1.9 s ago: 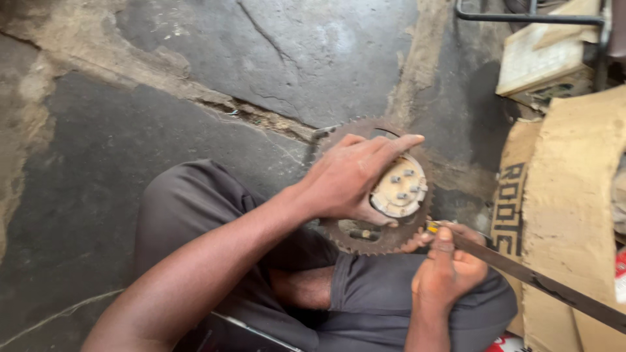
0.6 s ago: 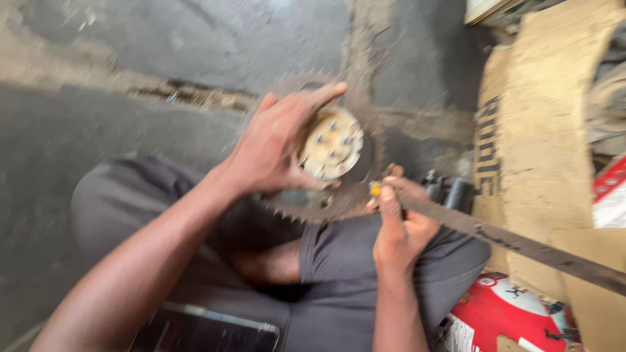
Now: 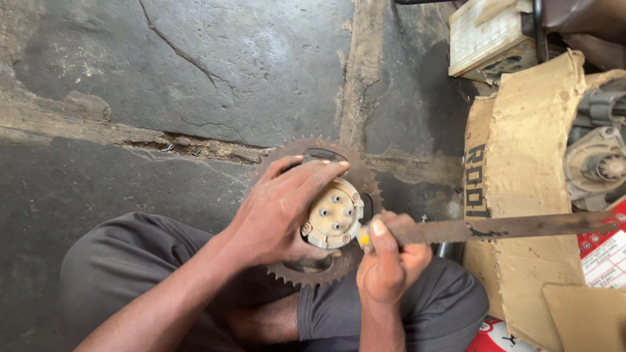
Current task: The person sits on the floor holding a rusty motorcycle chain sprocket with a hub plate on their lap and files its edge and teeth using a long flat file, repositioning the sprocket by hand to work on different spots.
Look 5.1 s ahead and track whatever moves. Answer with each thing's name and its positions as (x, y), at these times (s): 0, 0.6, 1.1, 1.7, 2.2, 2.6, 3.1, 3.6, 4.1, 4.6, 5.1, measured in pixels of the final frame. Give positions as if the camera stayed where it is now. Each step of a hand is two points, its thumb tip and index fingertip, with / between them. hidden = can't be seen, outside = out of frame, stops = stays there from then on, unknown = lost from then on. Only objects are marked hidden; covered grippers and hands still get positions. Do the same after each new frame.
long flat saw-toothed file blade with yellow tip: (489, 229) (490, 247) (487, 247) (484, 272) (494, 256) (498, 253) (506, 204) (519, 192) (531, 174) (524, 159) (537, 171)
round beige hub plate with four studs: (332, 213) (332, 214) (332, 210) (334, 206) (335, 206) (336, 207) (338, 207) (342, 206) stops
left hand: (330, 254)/(343, 163) (330, 254)/(344, 160) (335, 253)/(340, 156) (340, 247)/(329, 159) (342, 243)/(327, 164) (344, 245)/(327, 167) (345, 238)/(330, 167) (351, 233)/(334, 164) (349, 220)/(335, 163) (342, 213)/(336, 162) (347, 219)/(336, 161)
right hand: (379, 226)/(378, 237) (388, 220)/(371, 230) (382, 227)/(372, 234) (376, 230)/(364, 237) (375, 219)/(362, 235) (378, 221)/(363, 238) (372, 215)/(370, 236) (381, 212)/(382, 241) (390, 208)/(396, 240) (389, 208)/(392, 241) (390, 211)/(390, 239)

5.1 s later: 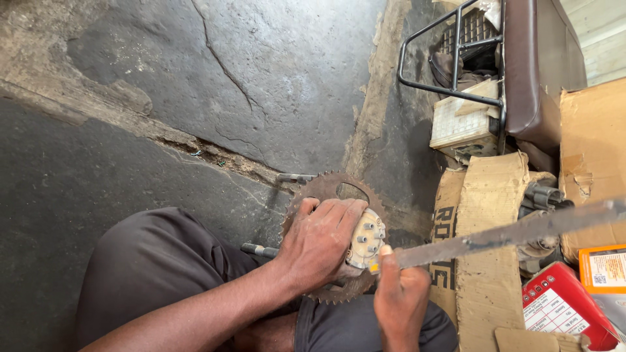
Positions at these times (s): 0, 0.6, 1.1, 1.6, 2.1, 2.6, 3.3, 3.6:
long flat saw-toothed file blade with yellow tip: (504, 237) (499, 252) (500, 284) (493, 286) (474, 281) (466, 292) (446, 294) (485, 315)
left hand: (360, 250)/(362, 201) (361, 257)/(363, 201) (361, 254)/(362, 201) (366, 259)/(364, 201) (369, 260)/(362, 200) (367, 261)/(363, 201) stops
right hand: (388, 250)/(383, 275) (393, 251)/(382, 275) (394, 253)/(379, 269) (395, 252)/(382, 271) (392, 254)/(383, 276) (393, 259)/(377, 279) (386, 261)/(374, 279) (416, 272)/(399, 287)

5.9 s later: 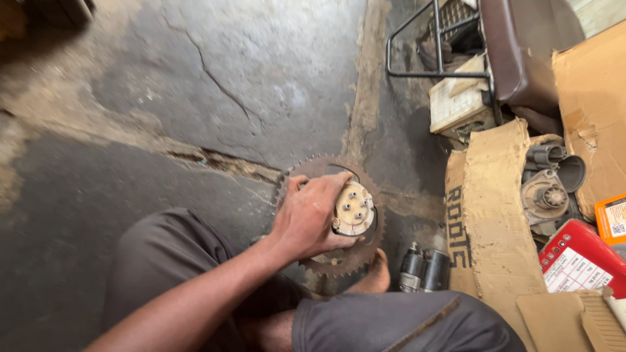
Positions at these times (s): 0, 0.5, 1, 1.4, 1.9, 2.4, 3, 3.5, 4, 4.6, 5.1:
long flat saw-toothed file blade with yellow tip: hidden (455, 291) (445, 265) (447, 264) (483, 221) (488, 261) (452, 261) (419, 253) (473, 249) (480, 238) (486, 255)
round beige hub plate with four studs: (350, 208) (350, 212) (353, 215) (354, 215) (359, 212) (357, 214) stops
left hand: (358, 242)/(347, 174) (361, 247)/(348, 175) (358, 249)/(350, 177) (357, 242)/(354, 176) (358, 240)/(357, 178) (359, 245)/(356, 180) (354, 248)/(352, 184) (353, 251)/(355, 183) stops

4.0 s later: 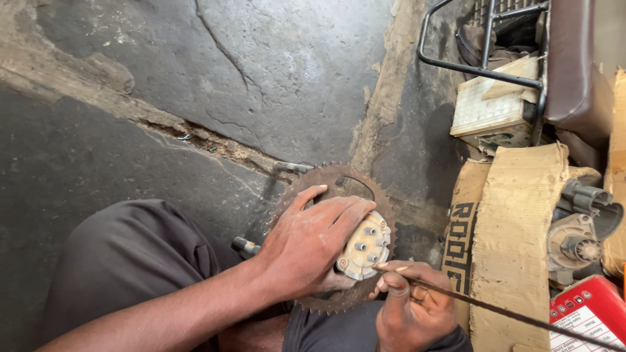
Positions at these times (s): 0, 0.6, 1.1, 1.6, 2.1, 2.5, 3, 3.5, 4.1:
long flat saw-toothed file blade with yellow tip: (494, 309) (507, 300) (512, 324) (493, 328) (476, 298) (457, 299) (477, 333) (481, 292) (470, 289)
left hand: (351, 284)/(369, 204) (349, 284)/(369, 204) (348, 282)/(369, 203) (348, 281)/(366, 201) (340, 285)/(361, 204) (340, 283)/(361, 202) (344, 281)/(362, 202) (344, 282)/(361, 203) (338, 280)/(361, 204)
right hand: (391, 275)/(405, 270) (388, 267)/(400, 266) (390, 266)/(401, 266) (382, 276)/(388, 272) (369, 282)/(376, 270) (366, 279)/(375, 272) (364, 277)/(374, 271) (369, 274)/(369, 271) (368, 276)/(366, 276)

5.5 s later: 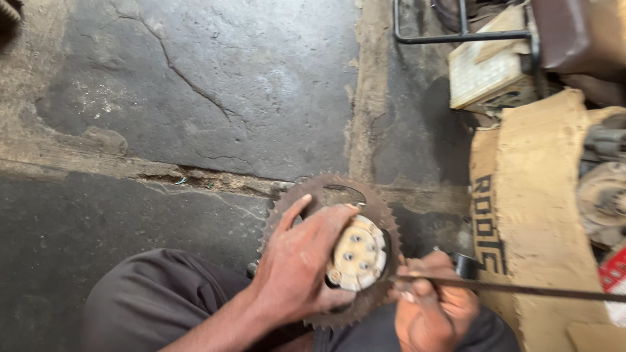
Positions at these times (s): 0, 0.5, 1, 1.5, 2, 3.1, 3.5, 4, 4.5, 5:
long flat saw-toothed file blade with yellow tip: (514, 288) (489, 313) (465, 319) (474, 316) (458, 321) (467, 340) (437, 327) (431, 340) (425, 340) (456, 333)
left hand: (349, 295)/(352, 209) (353, 298)/(353, 211) (351, 298)/(354, 211) (355, 291)/(355, 207) (359, 287)/(356, 205) (360, 283)/(359, 202) (369, 282)/(357, 199) stops
right hand: (418, 284)/(414, 275) (402, 292)/(406, 287) (392, 288)/(398, 292) (396, 278)/(396, 284) (399, 280)/(388, 294) (428, 297)/(437, 275) (396, 272)/(403, 263) (389, 274)/(390, 271) (385, 276)/(386, 277) (384, 270)/(389, 268)

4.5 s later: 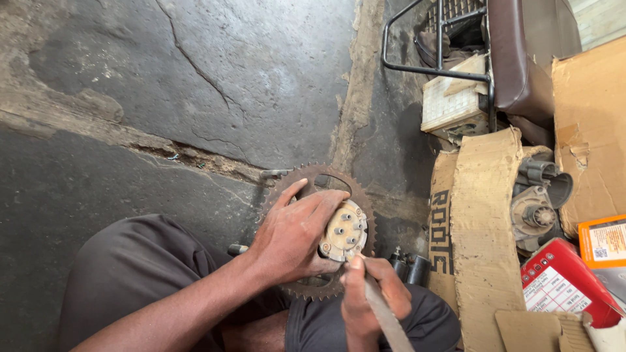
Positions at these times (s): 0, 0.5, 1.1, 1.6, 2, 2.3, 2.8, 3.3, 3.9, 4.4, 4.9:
long flat saw-toothed file blade with yellow tip: (385, 316) (411, 310) (404, 307) (393, 314) (395, 312) (396, 313) (397, 314) (398, 314) (400, 312) (404, 308) (411, 308)
right hand: (357, 261)/(357, 263) (356, 256)/(361, 255) (366, 262)/(371, 252) (364, 264)/(367, 255) (363, 263)/(365, 258) (363, 261)/(366, 258) (364, 262)/(363, 257) (360, 263)/(362, 255) (357, 263)/(362, 254) (362, 262)/(362, 261) (366, 262)/(364, 261)

